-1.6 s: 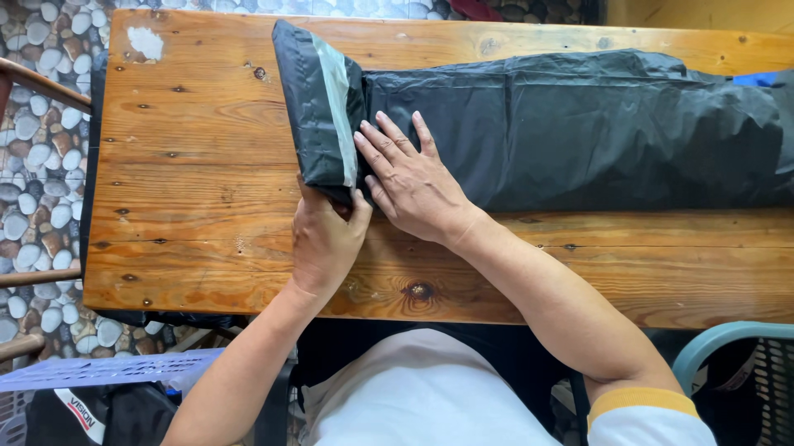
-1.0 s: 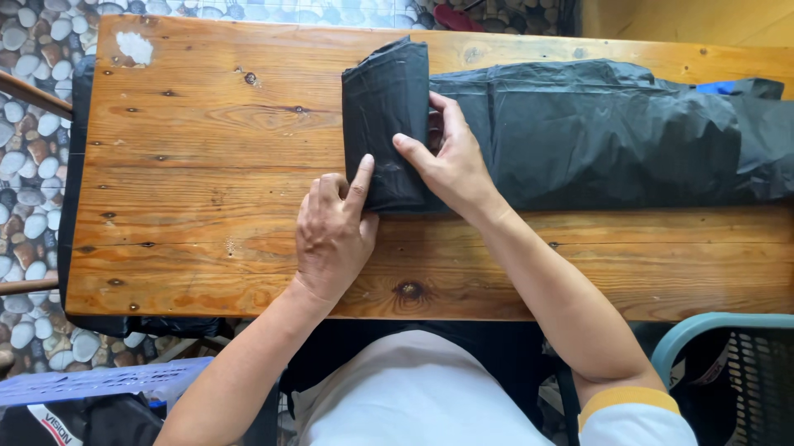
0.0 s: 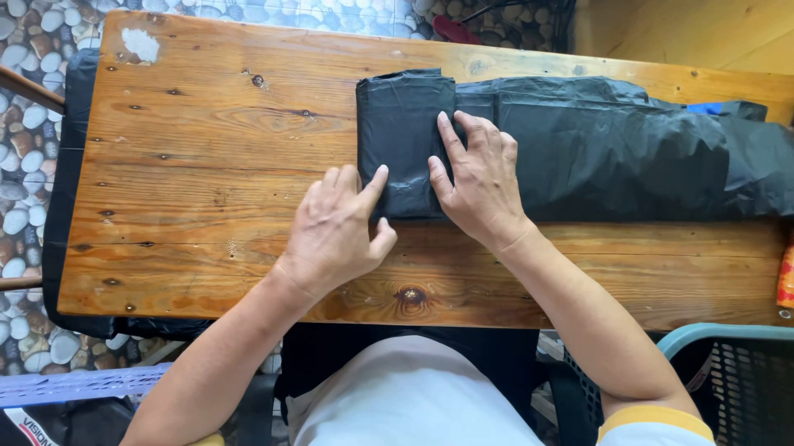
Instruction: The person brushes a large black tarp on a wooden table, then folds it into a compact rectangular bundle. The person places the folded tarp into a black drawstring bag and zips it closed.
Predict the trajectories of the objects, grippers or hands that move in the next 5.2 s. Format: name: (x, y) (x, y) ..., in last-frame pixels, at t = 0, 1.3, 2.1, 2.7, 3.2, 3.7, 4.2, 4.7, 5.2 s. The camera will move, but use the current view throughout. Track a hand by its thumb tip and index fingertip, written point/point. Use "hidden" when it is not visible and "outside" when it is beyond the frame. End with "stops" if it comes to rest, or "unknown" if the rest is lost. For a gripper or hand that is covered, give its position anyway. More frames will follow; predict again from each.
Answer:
black tarp: (571, 149) (576, 153) (533, 160) (542, 155) (548, 152) (565, 161) (562, 156) (547, 159) (571, 161)
left hand: (383, 219)/(386, 167) (448, 162)/(436, 116) (406, 160)/(404, 109) (407, 160)/(405, 108) (403, 141)/(398, 108) (347, 162)/(322, 153) (367, 183)/(335, 152) (364, 179)/(319, 125) (430, 216)/(454, 154)
right hand: (432, 159)/(438, 117) (464, 149)/(477, 110) (527, 115)/(532, 89) (457, 160)/(460, 119) (418, 187)/(411, 151) (422, 185)/(412, 153) (413, 184)/(405, 149) (435, 171)/(439, 127) (467, 148)/(465, 125)

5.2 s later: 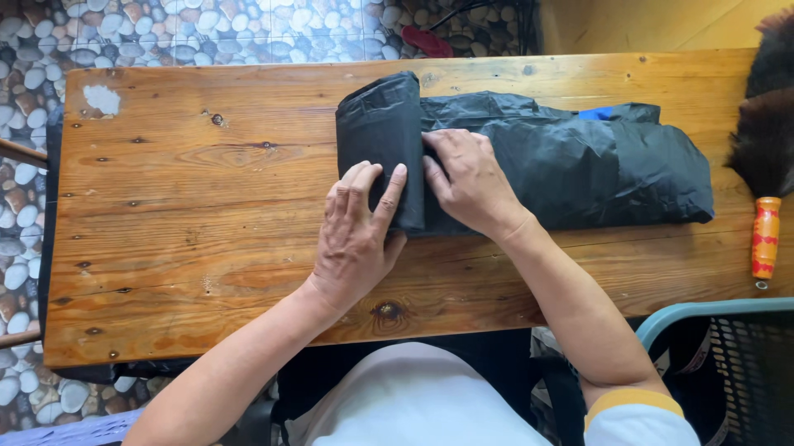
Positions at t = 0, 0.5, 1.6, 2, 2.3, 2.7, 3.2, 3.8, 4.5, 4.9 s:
left hand: (397, 231)/(405, 170) (398, 233)/(413, 177) (387, 251)/(390, 188) (397, 188)/(396, 162) (456, 157)/(457, 119) (481, 172)/(463, 127) (479, 174)/(464, 120) (482, 176)/(461, 127) (481, 166)/(462, 127) (481, 172)/(486, 118)
right hand: (422, 161)/(418, 139) (421, 162)/(427, 124) (378, 180)/(382, 135) (396, 171)/(395, 125) (449, 164)/(460, 122) (507, 153)/(512, 117) (680, 102)/(624, 93) (699, 212)/(683, 202) (605, 190)/(603, 200) (593, 196)/(604, 203)

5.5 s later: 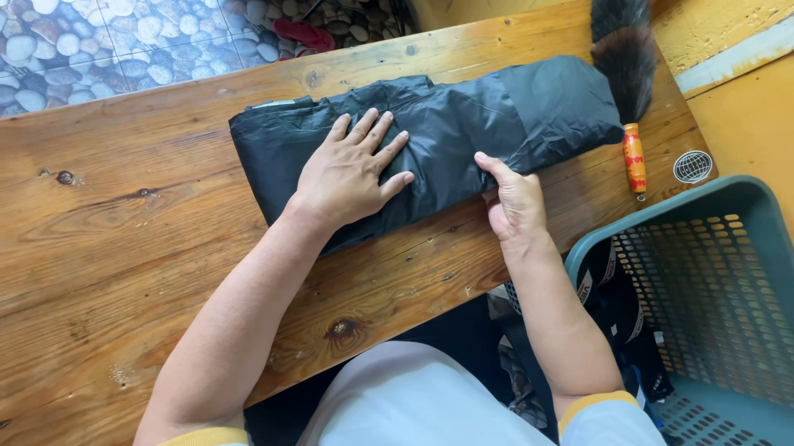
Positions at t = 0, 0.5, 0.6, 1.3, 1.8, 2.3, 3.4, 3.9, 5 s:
black tarp: (424, 151) (371, 159) (362, 156) stops
left hand: (414, 178)/(407, 136) (404, 182)/(403, 138) (400, 181)/(404, 138) (372, 249)/(355, 173) (332, 236)/(305, 159) (365, 241)/(353, 171) (373, 244)/(352, 176) (388, 220)/(355, 173) (385, 221)/(355, 172)
right hand: (475, 155)/(491, 146) (469, 177)/(468, 139) (458, 191)/(453, 137) (402, 213)/(391, 149) (373, 213)/(354, 172) (372, 206)/(357, 174) (356, 168)/(346, 130) (367, 152)/(360, 110) (442, 154)/(457, 142)

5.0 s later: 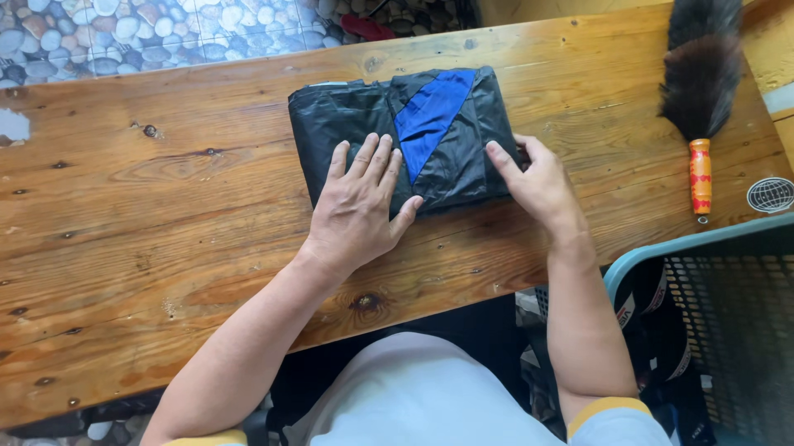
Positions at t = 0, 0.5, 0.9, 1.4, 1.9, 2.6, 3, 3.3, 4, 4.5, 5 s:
black tarp: (404, 144) (388, 131) (347, 145) (355, 145) (396, 117) (385, 203) (380, 217) (389, 188) (397, 181) stops
left hand: (421, 202)/(398, 153) (408, 191)/(394, 151) (328, 109)/(312, 108) (333, 123)/(282, 90) (343, 131)/(336, 107) (395, 181)/(346, 169) (358, 157)/(349, 171) (310, 172)/(332, 131) (335, 145)/(344, 131) (334, 122)/(338, 121) (349, 127)/(333, 130)
right hand: (487, 146)/(505, 137) (423, 189)/(447, 143) (389, 214)/(359, 168) (394, 148)/(398, 129) (407, 152)/(430, 113) (374, 145)/(365, 97) (373, 149)/(376, 147) (407, 117)/(403, 130) (409, 114)/(403, 101) (354, 134)/(385, 130) (355, 129)/(387, 132)

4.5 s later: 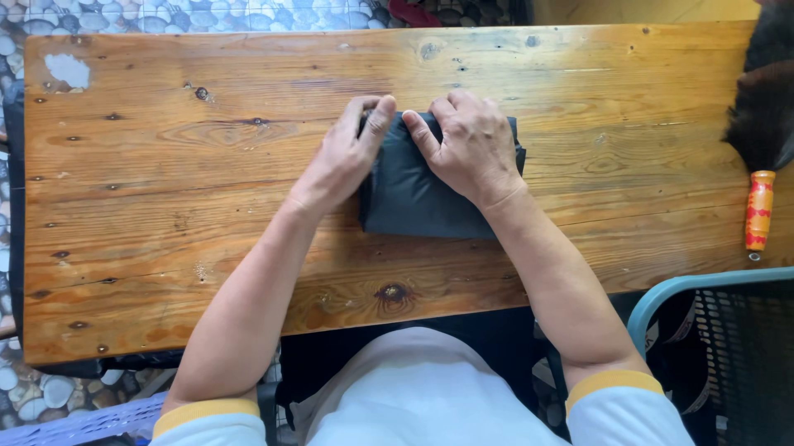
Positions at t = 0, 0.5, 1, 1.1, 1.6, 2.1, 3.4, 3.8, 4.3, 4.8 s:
black tarp: (437, 176) (437, 173) (436, 173) (434, 170) (443, 168) (427, 125) (432, 121) (442, 142) (461, 102) (465, 113)
left hand: (388, 106)/(389, 106) (399, 114)/(382, 114) (455, 176)/(409, 104) (450, 176)/(404, 107) (404, 130)/(341, 80) (387, 76)/(372, 86) (410, 130)/(387, 93) (425, 143)/(402, 91) (428, 136)/(419, 109) (415, 122)/(419, 127)
right hand: (406, 121)/(436, 121) (406, 117)/(436, 124) (409, 112)/(435, 125) (408, 111)/(431, 125) (425, 101)/(446, 117) (441, 55)/(467, 15) (408, 132)/(445, 55) (426, 131)/(452, 90) (505, 66)/(507, 60) (490, 58)/(499, 77)

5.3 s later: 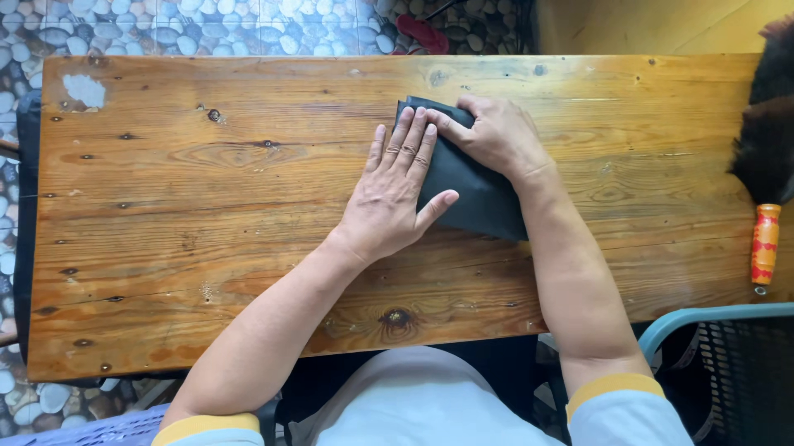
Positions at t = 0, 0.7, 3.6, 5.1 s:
black tarp: (462, 171) (457, 172) (351, 188) (479, 160)
black VISION zip bag with blue trim: hidden hidden outside (320, 229)
left hand: (458, 191)/(435, 123) (458, 198)/(427, 133) outside (406, 168)/(367, 153)
right hand: (431, 111)/(458, 125) (428, 103)/(449, 122) (286, 131)/(326, 140) (478, 87)/(500, 128)

